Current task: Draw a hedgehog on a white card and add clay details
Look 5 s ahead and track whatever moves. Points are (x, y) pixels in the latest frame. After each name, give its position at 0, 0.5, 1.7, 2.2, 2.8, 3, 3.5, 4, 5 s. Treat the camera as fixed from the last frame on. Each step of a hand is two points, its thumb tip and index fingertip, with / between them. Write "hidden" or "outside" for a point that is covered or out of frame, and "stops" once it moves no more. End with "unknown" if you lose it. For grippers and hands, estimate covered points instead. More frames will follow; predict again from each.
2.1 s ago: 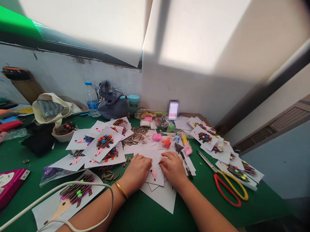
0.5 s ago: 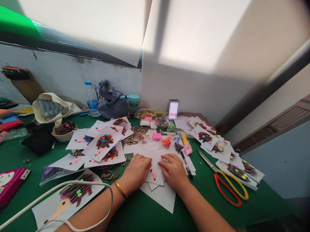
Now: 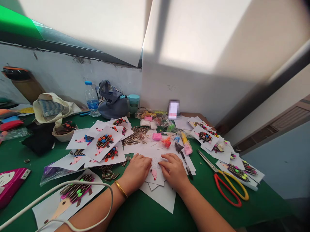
left hand: (151, 164)/(153, 163) (151, 164)/(153, 165) (150, 164)/(153, 163) (149, 164)/(153, 163) (150, 164)/(154, 163) (150, 164)/(153, 166) (151, 162)/(156, 162) (160, 171)/(155, 177) (151, 165)/(154, 160)
right hand: (163, 165)/(158, 163) (164, 164)/(158, 163) (167, 164)/(160, 160) (165, 166)/(158, 162) (167, 166)/(160, 164) (167, 166)/(160, 161) (166, 165)/(161, 155) (157, 174)/(154, 167) (171, 159)/(167, 158)

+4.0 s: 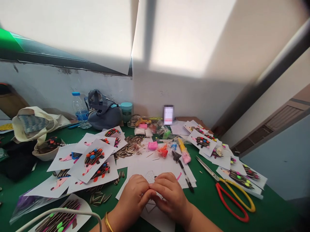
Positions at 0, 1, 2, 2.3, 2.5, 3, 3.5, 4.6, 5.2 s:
small dark clay piece: hidden hidden hidden hidden hidden hidden (168, 175) (161, 179) (156, 181)
left hand: (156, 191)/(151, 197) (147, 181)/(150, 174) (147, 182)/(149, 174) (147, 183)/(150, 174) (149, 183)/(150, 175) outside/(174, 207) outside/(174, 207) (145, 177)/(149, 173) (145, 177)/(148, 175)
right hand: (153, 194)/(149, 186) (169, 171)/(165, 171) (171, 175)/(166, 176) (170, 175)/(166, 177) (169, 176)/(165, 174) (168, 175)/(166, 177) (170, 175)/(166, 174) (164, 178)/(160, 178) (158, 179)/(156, 181)

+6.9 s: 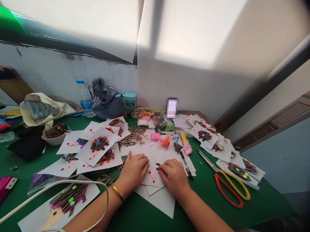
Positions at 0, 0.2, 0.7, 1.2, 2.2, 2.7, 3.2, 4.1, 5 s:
left hand: (148, 165)/(151, 163) (148, 165)/(151, 163) (147, 165)/(150, 164) (148, 165)/(151, 164) (148, 165)/(151, 163) (147, 165)/(150, 163) (147, 165)/(151, 162) (153, 183)/(157, 157) (156, 186)/(161, 175)
right hand: (160, 169)/(159, 169) (161, 170)/(156, 167) (160, 171)/(155, 168) (161, 172)/(155, 168) (163, 171)/(157, 168) (163, 172)/(156, 167) (163, 172)/(158, 171) (170, 165)/(166, 158) (169, 167)/(164, 161)

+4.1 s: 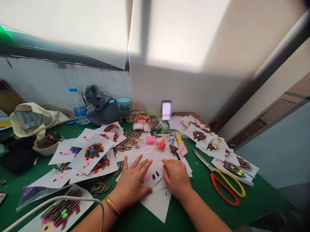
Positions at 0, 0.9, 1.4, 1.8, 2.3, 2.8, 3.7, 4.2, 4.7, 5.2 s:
left hand: (149, 188)/(153, 161) (152, 191)/(157, 179) (153, 193)/(157, 175) (154, 193)/(158, 173) (158, 200)/(162, 188) (158, 200)/(162, 191) (160, 204)/(162, 192) (160, 205)/(162, 192) (161, 205)/(162, 189) (160, 205)/(161, 189)
right hand: (166, 169)/(161, 162) (165, 170)/(160, 164) (165, 169)/(160, 165) (165, 169)/(160, 165) (166, 168)/(160, 163) (166, 168)/(159, 162) (168, 165)/(164, 158) (168, 166)/(164, 162) (167, 168)/(163, 167) (161, 176)/(155, 173)

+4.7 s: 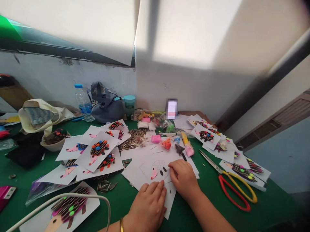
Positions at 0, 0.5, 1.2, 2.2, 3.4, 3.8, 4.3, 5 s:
right hand: (173, 168)/(169, 167) (167, 176)/(161, 172) (167, 177)/(162, 176) (168, 176)/(162, 174) (170, 172)/(164, 167) (170, 172)/(164, 170) (181, 163)/(177, 156) (184, 156)/(181, 157)

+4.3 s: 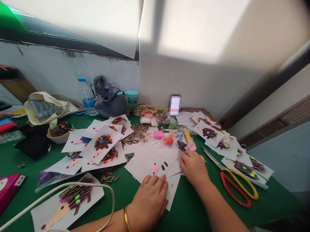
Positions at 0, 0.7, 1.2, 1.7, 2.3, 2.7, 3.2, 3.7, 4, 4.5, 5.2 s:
right hand: (182, 158)/(179, 152) (185, 151)/(182, 152) (186, 153)/(182, 150) (182, 156)/(178, 154) (172, 166)/(168, 166) (172, 168)/(169, 168) (172, 167)/(169, 167) (170, 170)/(168, 171) stops

